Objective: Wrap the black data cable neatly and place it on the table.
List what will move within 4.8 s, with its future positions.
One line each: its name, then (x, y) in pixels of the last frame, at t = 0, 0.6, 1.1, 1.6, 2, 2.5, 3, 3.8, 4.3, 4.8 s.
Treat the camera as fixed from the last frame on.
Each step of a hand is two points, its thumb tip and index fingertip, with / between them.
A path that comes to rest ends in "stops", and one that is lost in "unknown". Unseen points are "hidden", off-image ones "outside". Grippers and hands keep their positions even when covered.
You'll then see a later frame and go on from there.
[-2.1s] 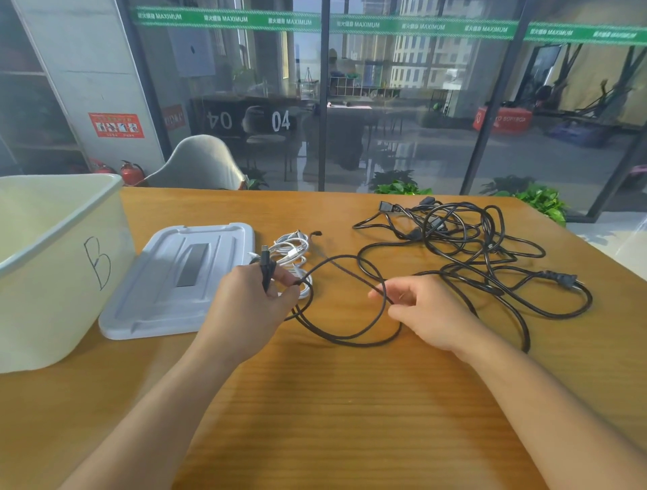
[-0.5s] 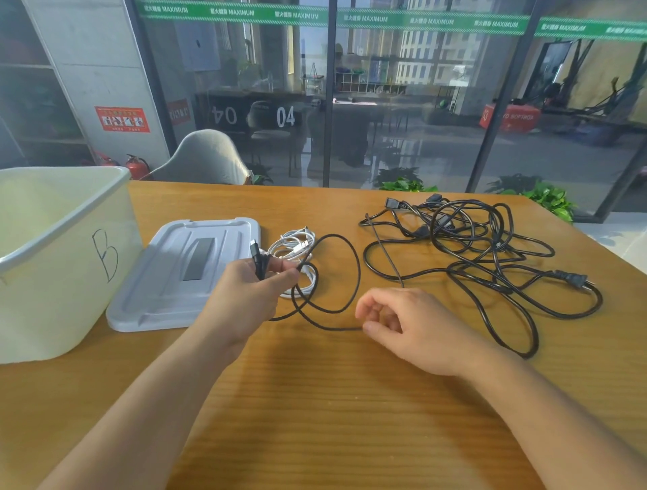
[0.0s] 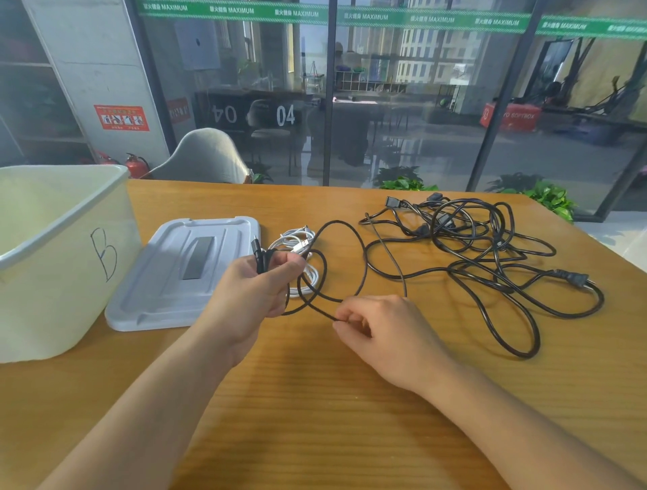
thin black data cable: (339, 283) (344, 295) (346, 291) (352, 279) (336, 285) (345, 277) (346, 288) (346, 283) (349, 288) (358, 317)
left hand: (303, 259)/(294, 269) (333, 287)/(326, 298) (328, 272)/(328, 285) (338, 282)/(328, 286) (327, 285)/(320, 281) (332, 286)/(317, 292) (338, 294)/(320, 298) (333, 295)/(320, 297) (340, 297)/(327, 300) (324, 286)/(311, 293)
right hand: (335, 322)/(341, 329) (370, 264)/(362, 241) (403, 249)/(395, 254) (412, 231)/(400, 239) (359, 280)/(341, 254) (435, 240)/(421, 230) (366, 274)/(354, 266) (447, 235)/(455, 189) (376, 259)/(372, 257) (490, 224)/(487, 217)

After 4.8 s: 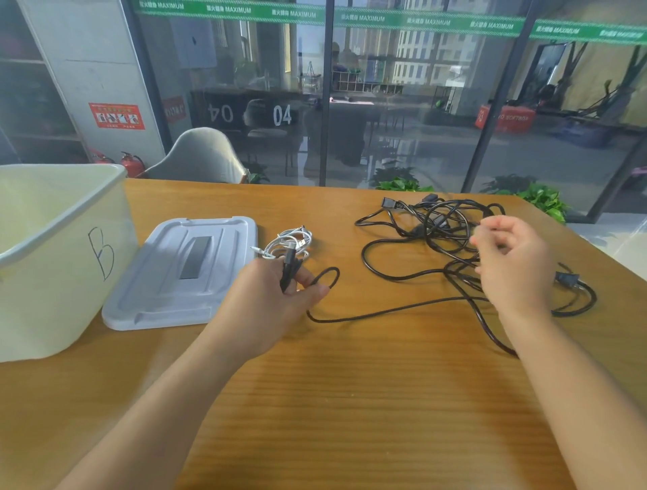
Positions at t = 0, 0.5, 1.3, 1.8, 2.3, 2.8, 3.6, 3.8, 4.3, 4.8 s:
thin black data cable: (354, 316) (349, 311) (309, 274) (335, 290) (345, 304) (309, 278) (334, 289) (337, 300) (331, 276) (323, 286)
left hand: (321, 286)/(308, 292) (314, 256)/(297, 287) (304, 253)/(327, 298) (336, 266)/(368, 316) (344, 284)/(351, 343) (299, 243)/(332, 274) (333, 265)/(348, 321) (329, 276)/(345, 333) (324, 255)/(344, 311) (326, 244)/(362, 290)
right hand: (483, 225)/(481, 219) (358, 283)/(352, 278) (343, 311)/(315, 291) (308, 347)/(311, 333) (362, 289)/(369, 293) (322, 302)/(310, 332) (342, 307)/(360, 325) (356, 283)/(378, 299) (353, 281)/(340, 308) (304, 327)/(321, 375)

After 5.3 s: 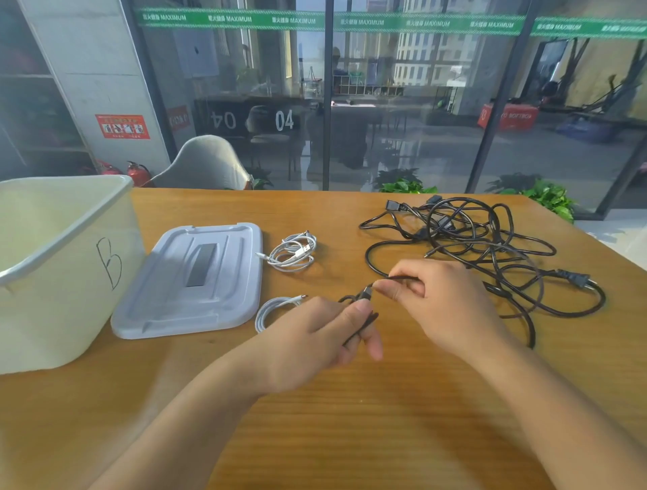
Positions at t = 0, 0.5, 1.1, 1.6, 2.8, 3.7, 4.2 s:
thin black data cable: (362, 308) (328, 286) (338, 291) (348, 310) (320, 280) (355, 302) (344, 311)
left hand: (366, 297)/(373, 357) (323, 258)/(346, 312) (341, 261)/(373, 317) (349, 291)/(350, 350) (312, 261)/(306, 302) (337, 263)/(350, 324) (320, 250)/(321, 280)
right hand: (374, 281)/(393, 293) (345, 305)/(346, 338) (322, 338)/(356, 369) (373, 273)/(393, 302) (371, 294)/(377, 307) (383, 258)/(365, 282) (370, 261)/(344, 259)

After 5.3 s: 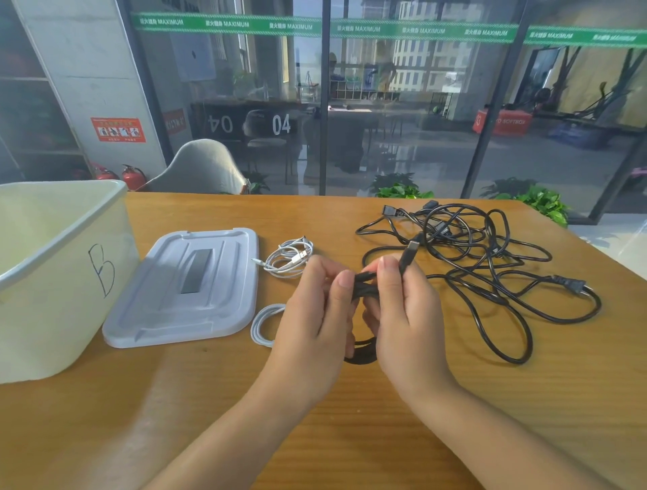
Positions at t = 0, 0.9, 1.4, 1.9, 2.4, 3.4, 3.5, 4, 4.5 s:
thin black data cable: (362, 308) (343, 306) (337, 308) (336, 308) (340, 295) (358, 304) stops
left hand: (348, 273)/(354, 291) (319, 260)/(339, 264) (309, 266)/(324, 271) (308, 268)/(323, 271) (306, 257)/(318, 264) (328, 267)/(340, 281) (323, 266)/(339, 279) (338, 295)/(357, 292) (335, 292)/(339, 283)
right hand: (384, 257)/(361, 277) (343, 308)/(340, 320) (346, 318)/(320, 309) (334, 302)/(336, 272) (398, 257)/(392, 254) (366, 279)/(352, 268) (370, 277)/(354, 269) (373, 271)/(359, 264) (370, 274)/(354, 269)

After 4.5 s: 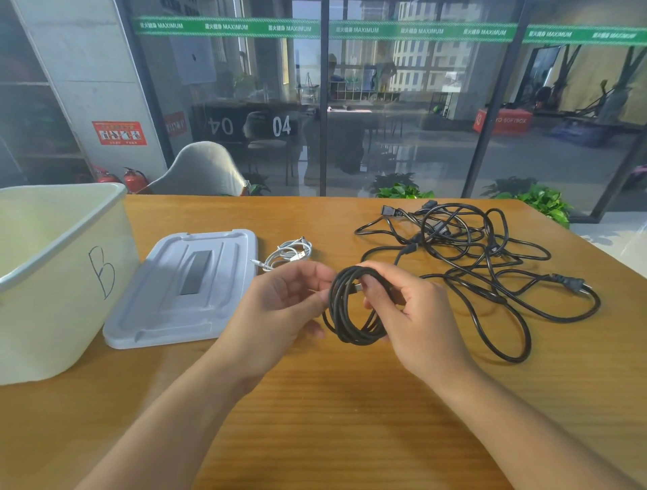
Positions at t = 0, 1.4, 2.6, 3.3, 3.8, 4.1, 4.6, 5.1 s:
thin black data cable: (357, 305) (326, 308) (335, 314) (340, 314) (337, 314) (330, 311) (332, 288) (316, 281)
left hand: (331, 293)/(335, 284) (317, 272)/(325, 268) (319, 266)/(330, 280) (337, 291)/(334, 287) (335, 293)/(330, 290) (324, 286)/(321, 279) (332, 302)/(318, 262) (313, 294)/(295, 251)
right hand: (366, 274)/(350, 269) (362, 276)/(365, 249) (357, 284)/(338, 267) (354, 287)/(353, 280) (354, 280)/(352, 276) (346, 293)/(352, 269) (339, 317)/(353, 260) (320, 297)/(330, 258)

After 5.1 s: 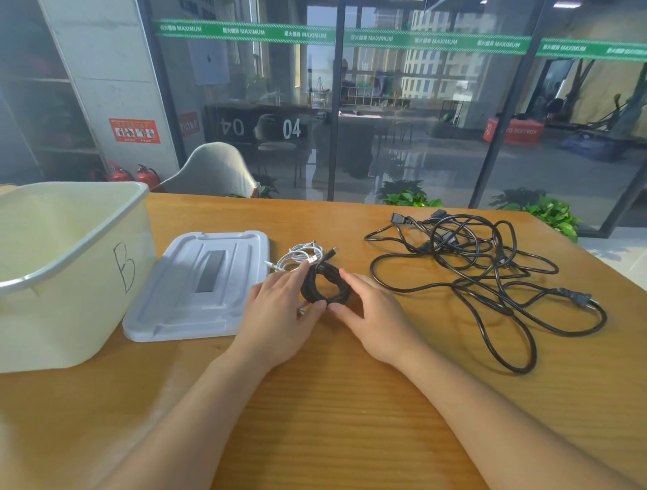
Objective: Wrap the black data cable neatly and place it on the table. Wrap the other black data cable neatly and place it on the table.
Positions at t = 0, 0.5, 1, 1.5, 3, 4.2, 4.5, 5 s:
thin black data cable: (327, 285) (330, 286) (319, 277) (318, 272) stops
thick black power cable with plug: (491, 286) (491, 286) (491, 286) (491, 286) (470, 323) (432, 338) (416, 348) (449, 351)
left hand: (324, 297)/(308, 255) (324, 320)/(295, 261) (323, 296)/(295, 257) (351, 308)/(346, 270) (438, 331)/(451, 287) (367, 359)/(415, 344) (357, 365)/(355, 361) (361, 360)/(338, 360)
right hand: (331, 301)/(341, 263) (338, 297)/(346, 270) (325, 286)/(327, 261) (355, 304)/(353, 269) (478, 337)/(475, 332) (463, 340)/(445, 334) (478, 326)/(453, 314) (473, 315)/(469, 315)

